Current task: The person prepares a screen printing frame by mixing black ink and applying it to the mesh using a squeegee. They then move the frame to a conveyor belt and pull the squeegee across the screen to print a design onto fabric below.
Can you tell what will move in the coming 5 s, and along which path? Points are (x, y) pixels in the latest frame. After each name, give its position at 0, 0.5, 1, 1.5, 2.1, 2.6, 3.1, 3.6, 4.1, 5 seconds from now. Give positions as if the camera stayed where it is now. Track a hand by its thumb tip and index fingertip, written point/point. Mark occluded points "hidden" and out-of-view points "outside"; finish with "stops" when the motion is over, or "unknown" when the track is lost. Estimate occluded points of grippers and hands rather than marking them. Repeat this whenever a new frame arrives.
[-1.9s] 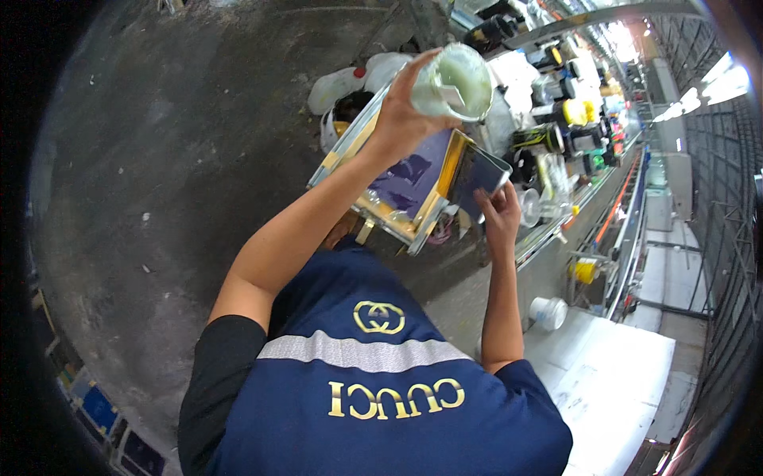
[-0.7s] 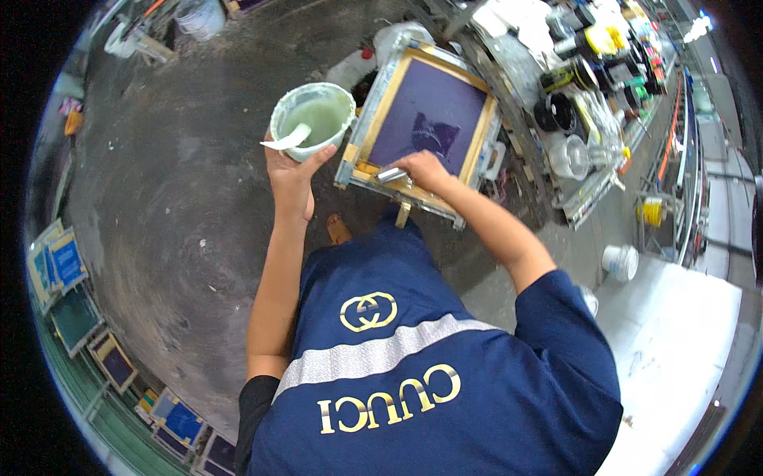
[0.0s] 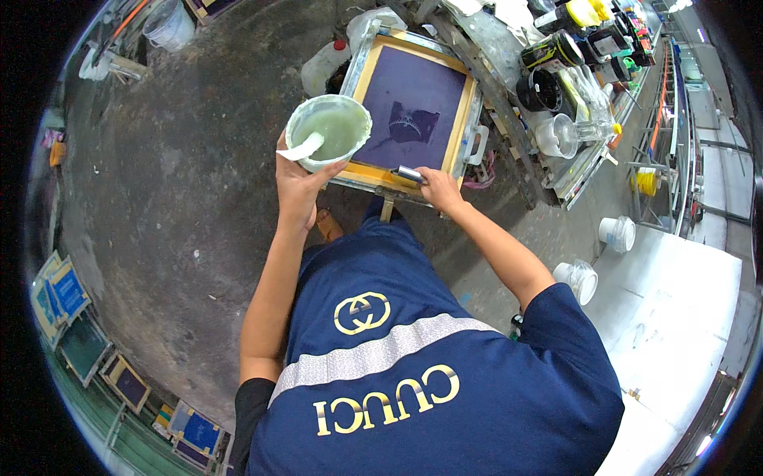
pale green ink cup with spatula: (327, 132) (333, 176) (402, 141) (437, 76) (386, 58) (371, 88) (379, 82) (375, 68) (355, 19) (232, 146)
metal squeegee with yellow blade: (408, 177) (417, 165) (452, 121) (522, 83) (525, 84) (530, 80) (512, 87) (482, 101) (461, 114) (361, 164)
left hand: (345, 165)/(308, 123) (343, 204)/(316, 162) (404, 171)/(388, 122) (461, 97)/(413, 47) (418, 90)/(362, 32) (393, 122)/(347, 71) (409, 114)/(353, 65) (402, 98)/(342, 44) (395, 56)/(306, 8) (258, 166)/(214, 151)
right hand: (424, 183)/(415, 171) (419, 165)/(418, 160) (467, 137)/(470, 119) (517, 112)/(535, 95) (527, 111)/(537, 89) (542, 108)/(557, 85) (519, 114)/(536, 93) (493, 130)/(507, 105) (470, 134)/(476, 115) (378, 169)/(368, 156)

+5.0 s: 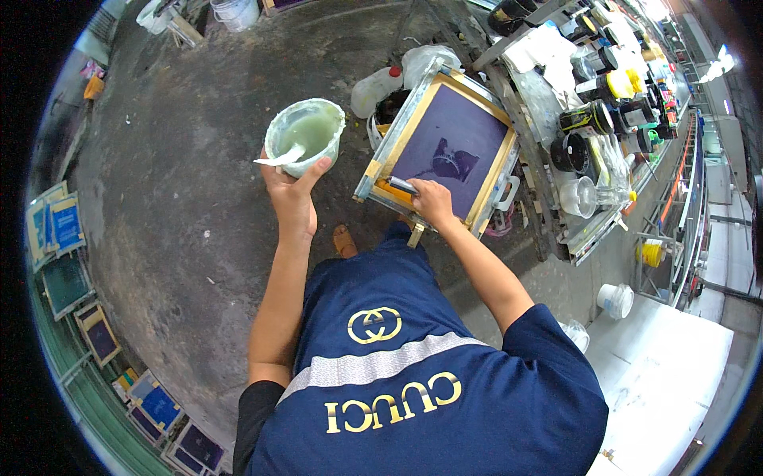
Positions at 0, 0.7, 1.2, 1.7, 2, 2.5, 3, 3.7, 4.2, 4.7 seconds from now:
pale green ink cup with spatula: (304, 136) (311, 138) (308, 149) (323, 151) (341, 152) (368, 177) (405, 205) (484, 157) (474, 154) (481, 148)
metal squeegee with yellow blade: (401, 188) (394, 195) (392, 176) (475, 220) (483, 223) (458, 212) (475, 183) (525, 194) (561, 201) (615, 238)
left hand: (326, 161)/(282, 135) (333, 164)/(291, 137) (326, 174)/(285, 148) (343, 178)/(301, 148) (358, 182)/(315, 146) (375, 210)/(341, 164) (404, 230)/(395, 187) (495, 184)/(472, 134) (482, 189)/(453, 131) (480, 185)/(458, 133)
right hand: (416, 196)/(409, 182) (410, 199)/(397, 189) (408, 172)/(390, 177) (484, 220)/(470, 221) (490, 227)/(476, 224) (459, 206)/(454, 204) (491, 172)/(476, 168) (533, 214)/(537, 198) (557, 221)/(559, 206) (622, 249)/(625, 249)

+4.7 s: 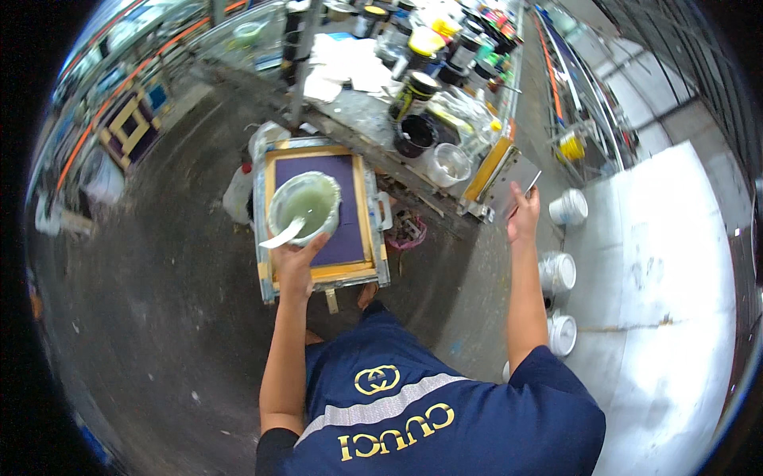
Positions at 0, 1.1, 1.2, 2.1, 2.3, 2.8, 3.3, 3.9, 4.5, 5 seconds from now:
pale green ink cup with spatula: (304, 208) (366, 111) stops
metal squeegee with yellow blade: (501, 178) (488, 213) (484, 211) (502, 193) stops
black ink cup: (415, 136) (415, 136) (413, 140) (399, 199) (366, 239) (356, 258) (401, 243) (438, 218) (438, 216) (420, 214)
ink-stained stirring spatula: hidden (395, 152) (391, 151) (380, 205) (376, 225) (373, 266) (403, 223) (455, 200) (443, 207) (397, 201)
left hand: (328, 236)/(288, 205) (398, 173)/(378, 141) (405, 172)/(382, 141) (373, 225)/(358, 203) (369, 258)/(331, 234) (367, 282)/(321, 249) (401, 265)/(360, 230) (424, 248)/(395, 208) (436, 253)/(399, 211) (421, 251)/(379, 221)
right hand: (515, 182)/(519, 179) (505, 204)/(500, 205) (505, 201)/(499, 204) (376, 241)/(369, 219) (379, 228)/(369, 219) (402, 259)/(386, 255) (435, 227)/(424, 220) (481, 213)/(477, 201) (454, 198)/(447, 184) (484, 155)/(481, 160)

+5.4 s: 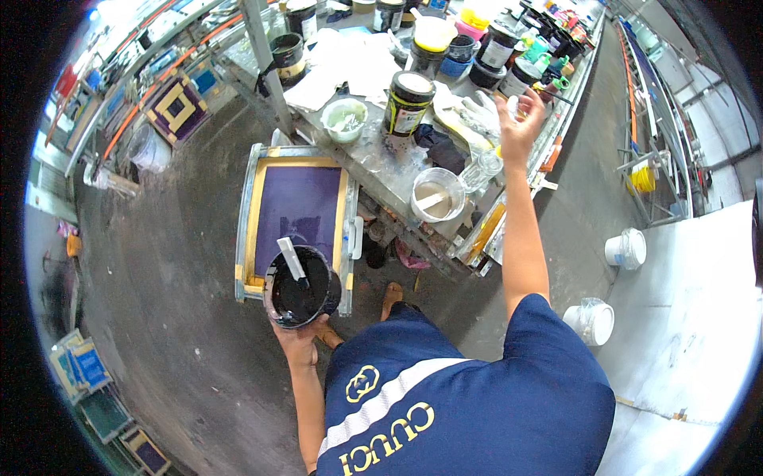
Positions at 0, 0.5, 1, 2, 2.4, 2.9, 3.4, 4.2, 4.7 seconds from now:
black ink cup: (300, 287) (318, 262) (349, 259) (356, 246) (348, 257) (346, 267) (335, 273) (327, 273) (322, 285)
ink-stained stirring spatula: (292, 261) (317, 234) (356, 233) (368, 219) (360, 231) (356, 242) (309, 280) (318, 259) (333, 264)
clear bottle with yellow cap: (482, 170) (501, 165) (400, 253) (476, 199) (495, 174) (482, 177) stops
left hand: (334, 320)/(277, 280) (339, 301)/(295, 255) (361, 294)/(320, 243) (369, 287)/(325, 232) (365, 298)/(323, 245) (357, 308)/(314, 254) (350, 310)/(305, 255) (339, 305)/(292, 260) (336, 313)/(301, 274)
right hand: (492, 102)/(523, 92) (486, 160)/(508, 149) (433, 275)/(417, 224) (464, 222)/(467, 169) (484, 168)/(499, 158) (383, 216)/(379, 199) (341, 285)/(319, 280) (342, 256)/(329, 248) (345, 264)/(337, 258)

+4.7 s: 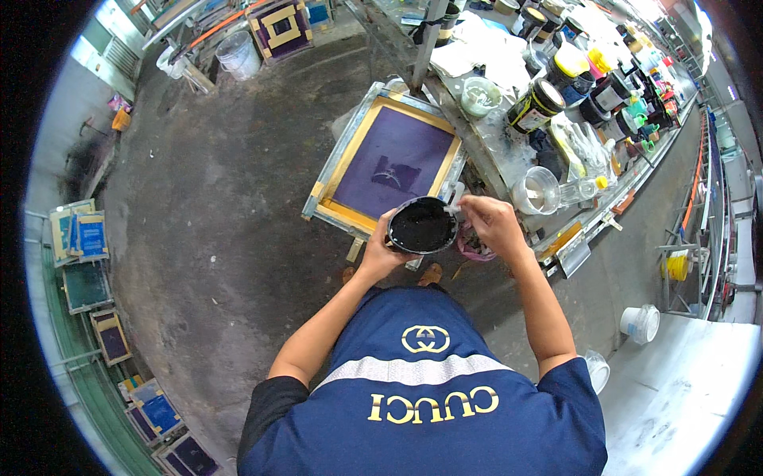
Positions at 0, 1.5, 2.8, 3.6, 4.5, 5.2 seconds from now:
black ink cup: (422, 226) (392, 213) (389, 210) (383, 209) (368, 207) (360, 197)
ink-stained stirring spatula: (452, 208) (416, 217) (419, 192) (403, 212) (390, 204) (419, 219)
left hand: (424, 258)/(404, 209) (398, 243)/(373, 202) (397, 238)/(374, 198) (390, 236)/(366, 198) (370, 233)/(346, 196) (344, 210)/(355, 181)
right hand: (464, 212)/(458, 204) (426, 216)/(422, 209) (428, 194)/(424, 189) (415, 211)/(408, 203) (398, 208)/(394, 200) (440, 224)/(437, 215)

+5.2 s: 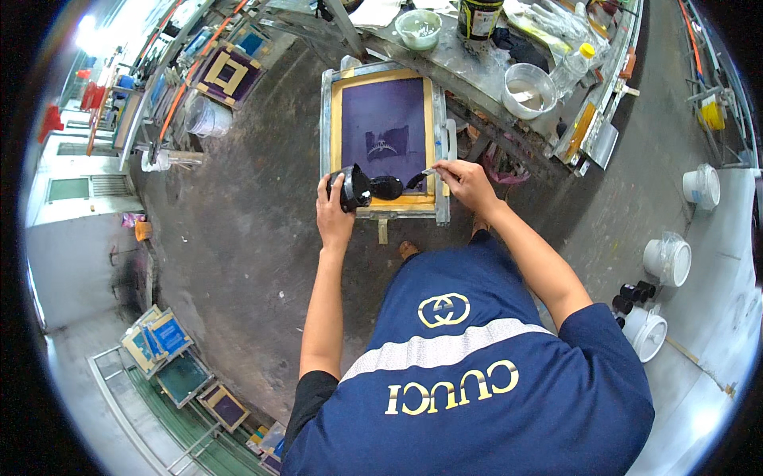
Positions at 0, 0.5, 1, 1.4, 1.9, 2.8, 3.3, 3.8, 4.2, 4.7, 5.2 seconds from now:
metal squeegee with yellow blade: (595, 139) (595, 139) (595, 139) (595, 139) (595, 139) (594, 138) (526, 164) (282, 320) (227, 307) (175, 237) (154, 170)
black ink cup: (352, 188) (360, 176) (350, 179) (343, 178) (382, 167) (466, 56) stops
ink-stained stirring spatula: (420, 177) (403, 154) (375, 158) (374, 165) (384, 128) (448, 34) hidden hidden hidden hidden hidden
screen printing frame with purple mesh: (383, 139) (383, 139) (383, 139) (383, 139) (383, 139) (383, 139) (383, 139) (381, 144) (330, 163) (203, 168) (165, 121)
left hand: (351, 204)/(343, 175) (361, 195)/(351, 161) (366, 202)/(335, 176) (364, 195)/(329, 176) (399, 188)/(371, 161) (444, 125)/(434, 118) (510, 191)/(498, 151) (290, 324)/(286, 324) (225, 317)/(232, 304) (169, 245)/(179, 240) (149, 175)/(157, 175)
right hand: (442, 172)/(435, 165) (416, 151)/(413, 144) (384, 156)/(378, 153) (391, 163)/(378, 161) (392, 130)/(388, 109) (602, 163)/(593, 166) (549, 182)/(545, 162) (445, 136)/(456, 133) (403, 153)/(405, 154) (231, 134)/(237, 130) (182, 92)/(187, 88)

